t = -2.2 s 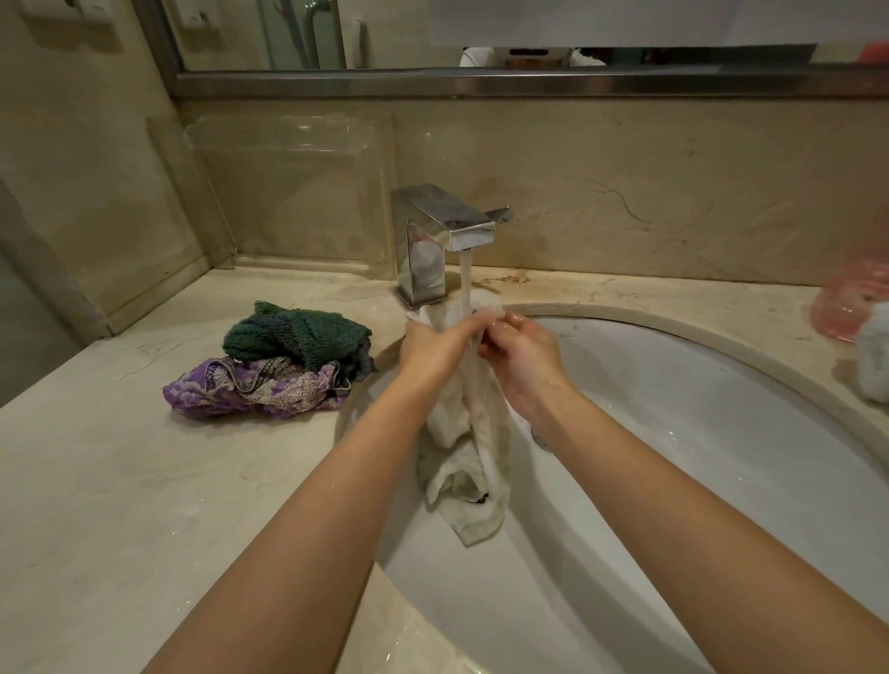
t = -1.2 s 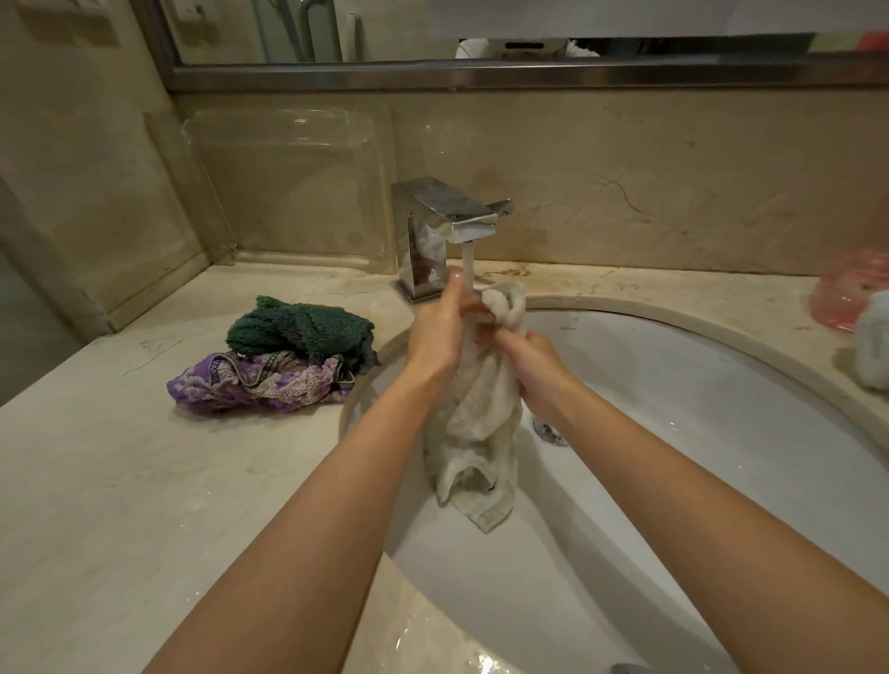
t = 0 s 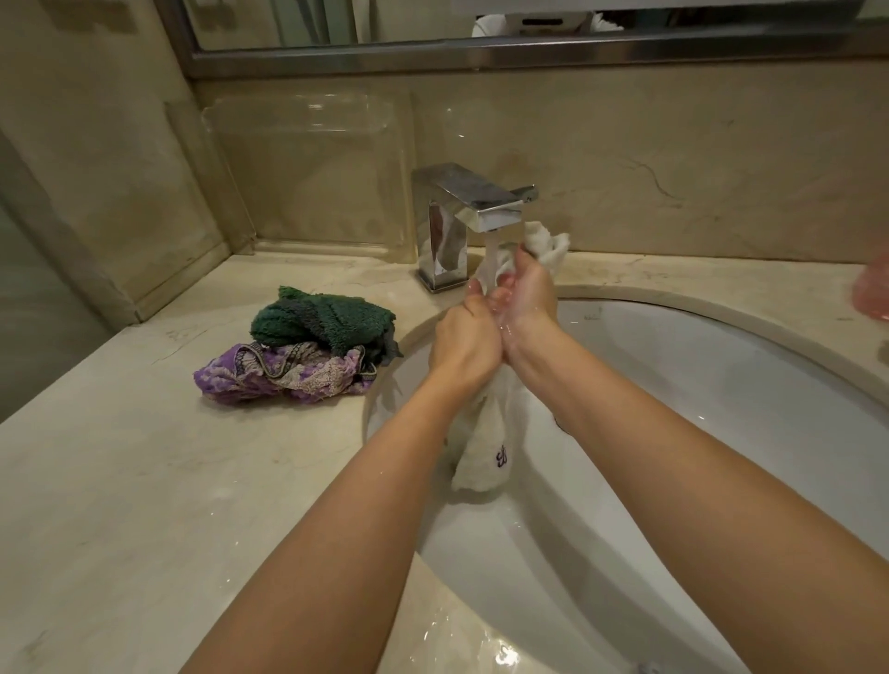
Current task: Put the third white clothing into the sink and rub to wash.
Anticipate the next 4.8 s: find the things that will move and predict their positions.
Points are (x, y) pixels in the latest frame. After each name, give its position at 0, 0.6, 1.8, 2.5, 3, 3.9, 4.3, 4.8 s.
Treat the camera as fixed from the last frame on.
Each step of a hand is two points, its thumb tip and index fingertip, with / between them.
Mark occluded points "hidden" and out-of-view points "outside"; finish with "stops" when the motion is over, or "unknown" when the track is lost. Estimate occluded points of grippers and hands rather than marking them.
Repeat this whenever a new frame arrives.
white cloth with purple flower emblem: (492, 382) (490, 380) (514, 366) (526, 375) (489, 380) (522, 384) (522, 348) (493, 330)
left hand: (459, 287)/(465, 279) (468, 265)/(483, 305) (526, 289)/(512, 306) (512, 329)/(505, 332) (439, 259)/(464, 283) (552, 363)/(517, 345) (501, 323)/(506, 323) (482, 253)/(455, 274)
right hand: (505, 251)/(499, 273) (493, 286)/(470, 308) (551, 273)/(530, 274) (577, 272)/(565, 277) (512, 319)/(527, 356) (581, 272)/(556, 294) (566, 273)/(532, 288) (525, 284)/(447, 342)

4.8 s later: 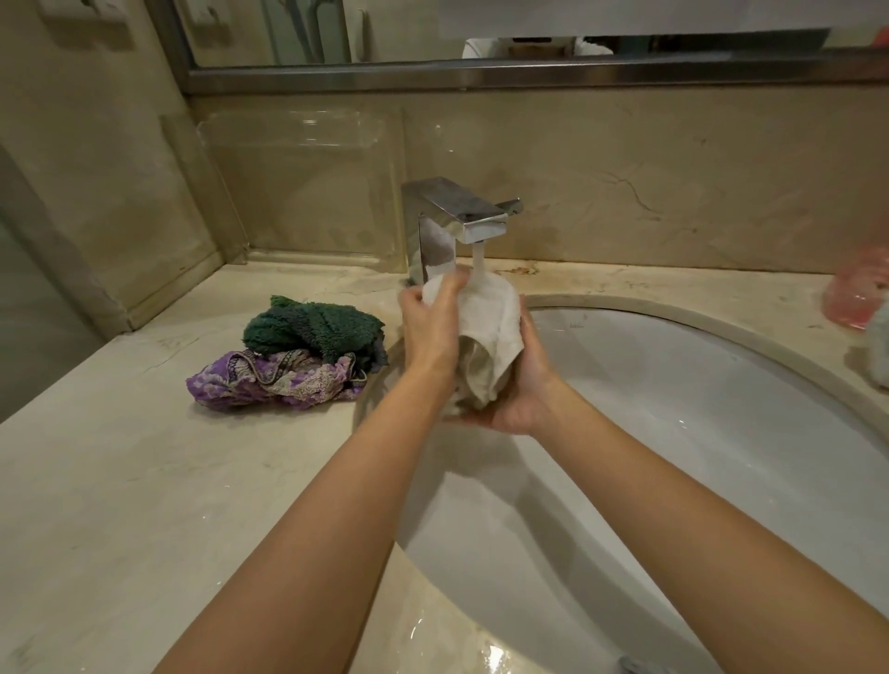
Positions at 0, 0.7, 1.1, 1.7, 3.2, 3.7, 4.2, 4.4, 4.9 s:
white cloth with purple flower emblem: (481, 338) (502, 328) (494, 323) (496, 329) (517, 327) (500, 333) (487, 348) (501, 338) (494, 354)
left hand: (469, 263)/(444, 284) (484, 284)/(501, 302) (468, 303)/(487, 313) (459, 284)/(459, 292) (525, 289)/(487, 292) (477, 291)/(478, 306) (468, 317)/(461, 303) (488, 344)/(472, 323) (458, 301)/(475, 307)
right hand: (511, 293)/(436, 349) (505, 294)/(497, 301) (507, 305)/(502, 321) (481, 305)/(506, 293) (552, 280)/(542, 296) (534, 295)/(526, 301) (487, 318)/(472, 334) (510, 335)/(509, 298) (495, 294)/(501, 295)

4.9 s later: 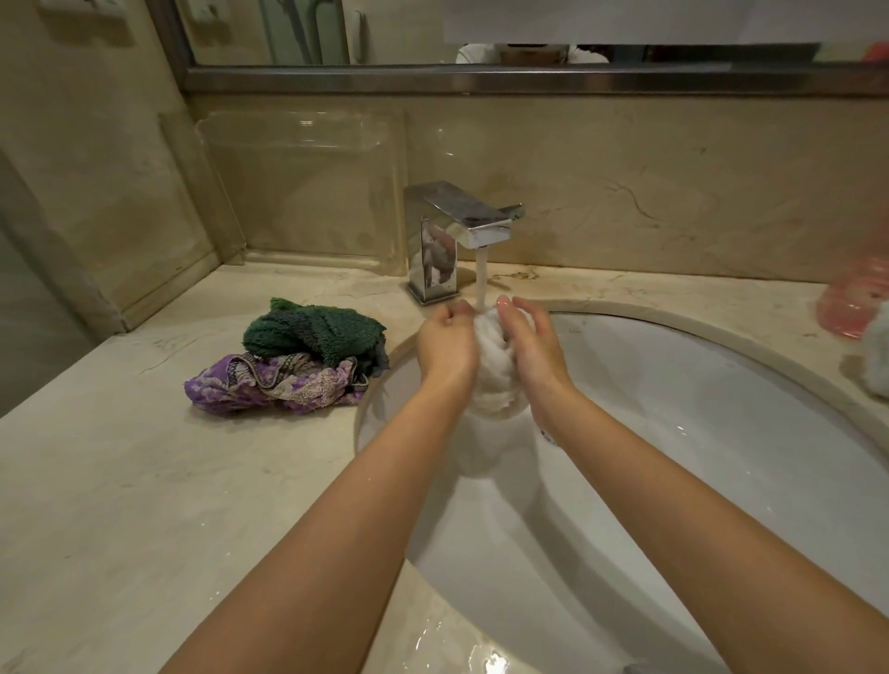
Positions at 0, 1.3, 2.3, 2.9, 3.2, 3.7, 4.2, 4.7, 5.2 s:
white cloth with purple flower emblem: (495, 359) (493, 351) (516, 362) (492, 363) (514, 361) (513, 369) (485, 363) (500, 333) (508, 356)
left hand: (460, 305)/(477, 312) (461, 295)/(476, 299) (489, 307)/(491, 327) (428, 297)/(461, 306) (494, 292)/(505, 334) (542, 343)/(524, 358) (472, 287)/(462, 280) (474, 273)/(470, 287) (489, 287)/(478, 298)
right hand: (497, 299)/(502, 300) (488, 308)/(488, 314) (537, 287)/(536, 299) (507, 304)/(473, 325) (541, 267)/(499, 287) (550, 245)/(525, 262) (509, 356)/(509, 384) (522, 316)/(493, 319) (518, 336)/(494, 336)

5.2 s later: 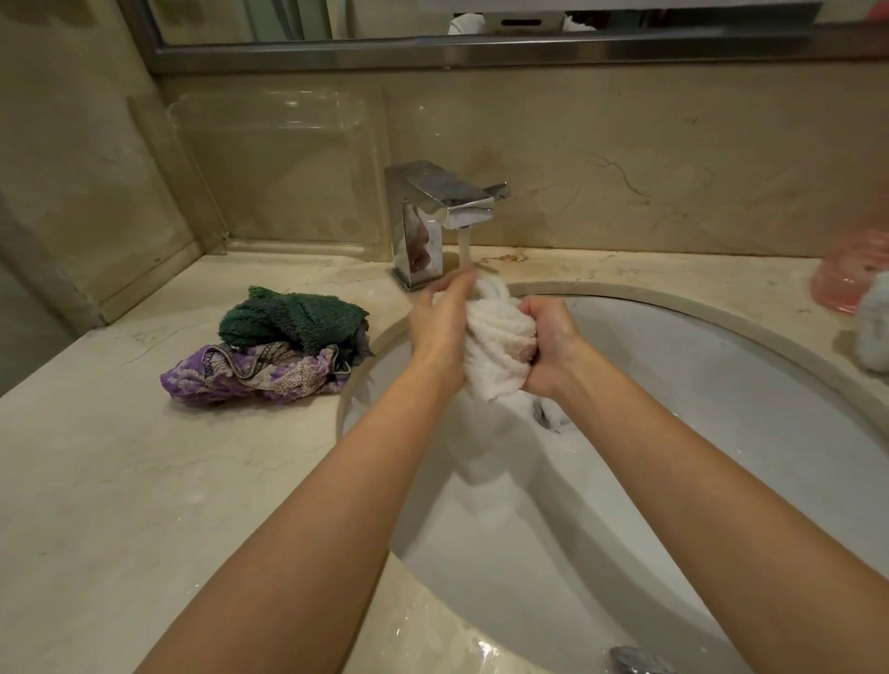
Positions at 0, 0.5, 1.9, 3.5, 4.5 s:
white cloth with purple flower emblem: (496, 341) (496, 308) (504, 338) (473, 336) (480, 317)
left hand: (474, 270)/(465, 282) (502, 265)/(481, 278) (506, 266)/(484, 277) (459, 310)/(491, 311) (463, 298)/(449, 307)
right hand: (505, 320)/(481, 320) (494, 283)/(482, 299) (502, 316)/(476, 320) (477, 303)/(485, 308) (516, 283)/(510, 302)

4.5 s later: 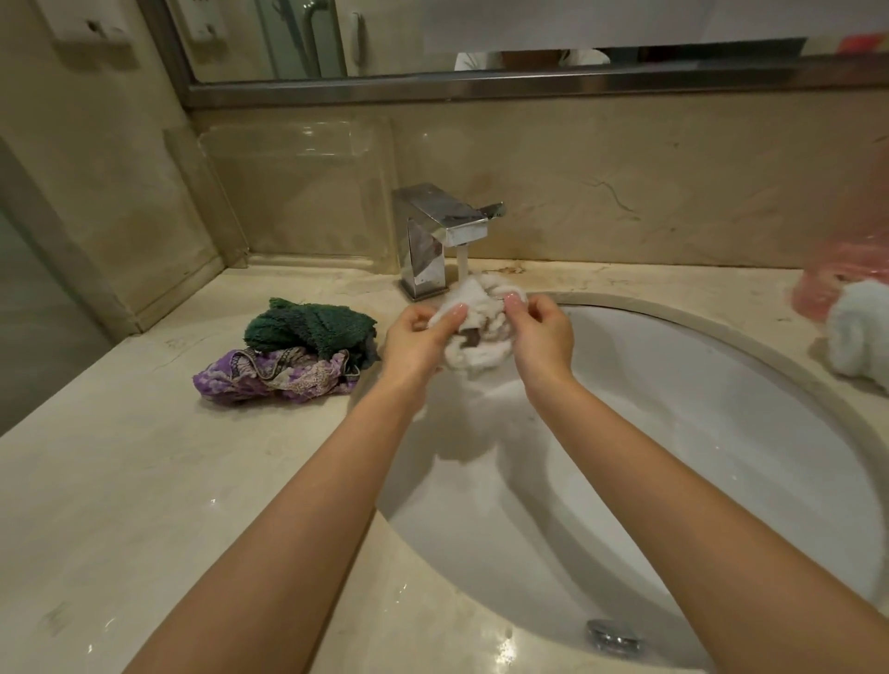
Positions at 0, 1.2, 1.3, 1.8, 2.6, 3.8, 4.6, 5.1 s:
white cloth with purple flower emblem: (478, 325) (486, 351) (489, 349) (497, 356) (481, 366) (496, 364) (521, 334) (531, 340)
left hand: (462, 308)/(450, 316) (456, 373)/(431, 310) (463, 360)/(439, 302) (480, 365)/(470, 357) (417, 296)/(421, 318) (479, 300)/(472, 358) (473, 290)/(471, 309) (484, 288)/(491, 314)
right hand: (511, 294)/(506, 311) (523, 278)/(478, 296) (524, 274)/(481, 293) (534, 266)/(522, 289) (551, 329)/(542, 336) (535, 313)/(541, 316) (580, 301)/(570, 302) (602, 303)/(590, 306)

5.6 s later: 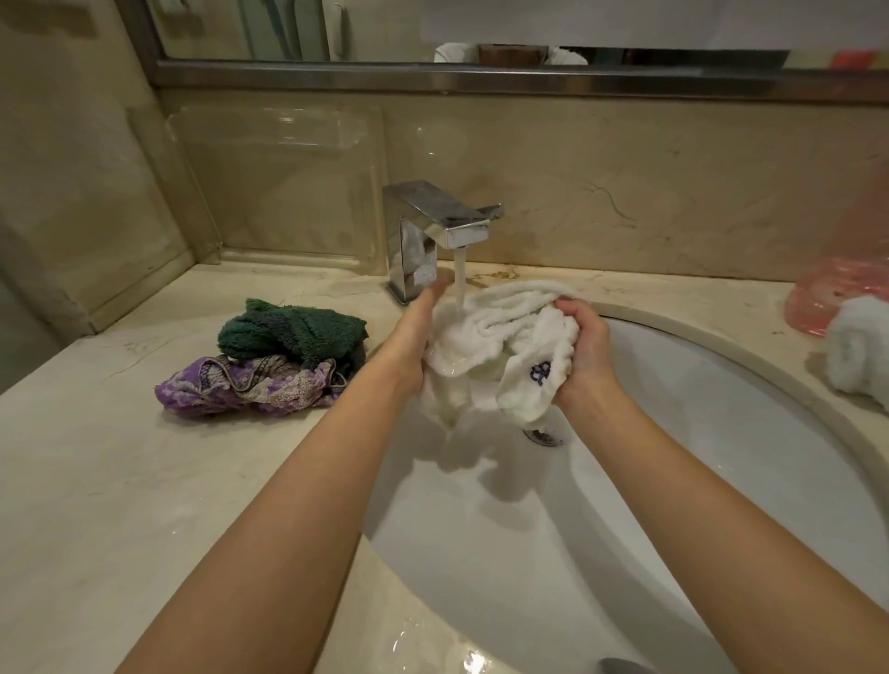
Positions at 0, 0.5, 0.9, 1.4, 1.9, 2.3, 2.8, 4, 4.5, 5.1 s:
white cloth with purple flower emblem: (497, 347) (477, 348) (452, 350) (486, 328) (480, 319) (476, 344) (489, 341) (475, 337) (478, 334) (472, 366)
left hand: (455, 270)/(463, 303) (470, 290)/(455, 304) (419, 266)/(404, 284) (444, 277)/(434, 304) (449, 278)/(477, 299) (454, 298)/(474, 308) (479, 278)/(455, 289) (447, 295)/(474, 306) (476, 282)/(446, 303) (481, 336)/(493, 345)
right hand: (551, 302)/(537, 305) (491, 312)/(498, 323) (486, 313)/(427, 363) (516, 287)/(514, 274) (459, 275)/(456, 293) (472, 291)/(462, 302) (495, 294)/(454, 325) (508, 301)/(492, 316) (497, 285)/(484, 307) (466, 322)/(484, 343)

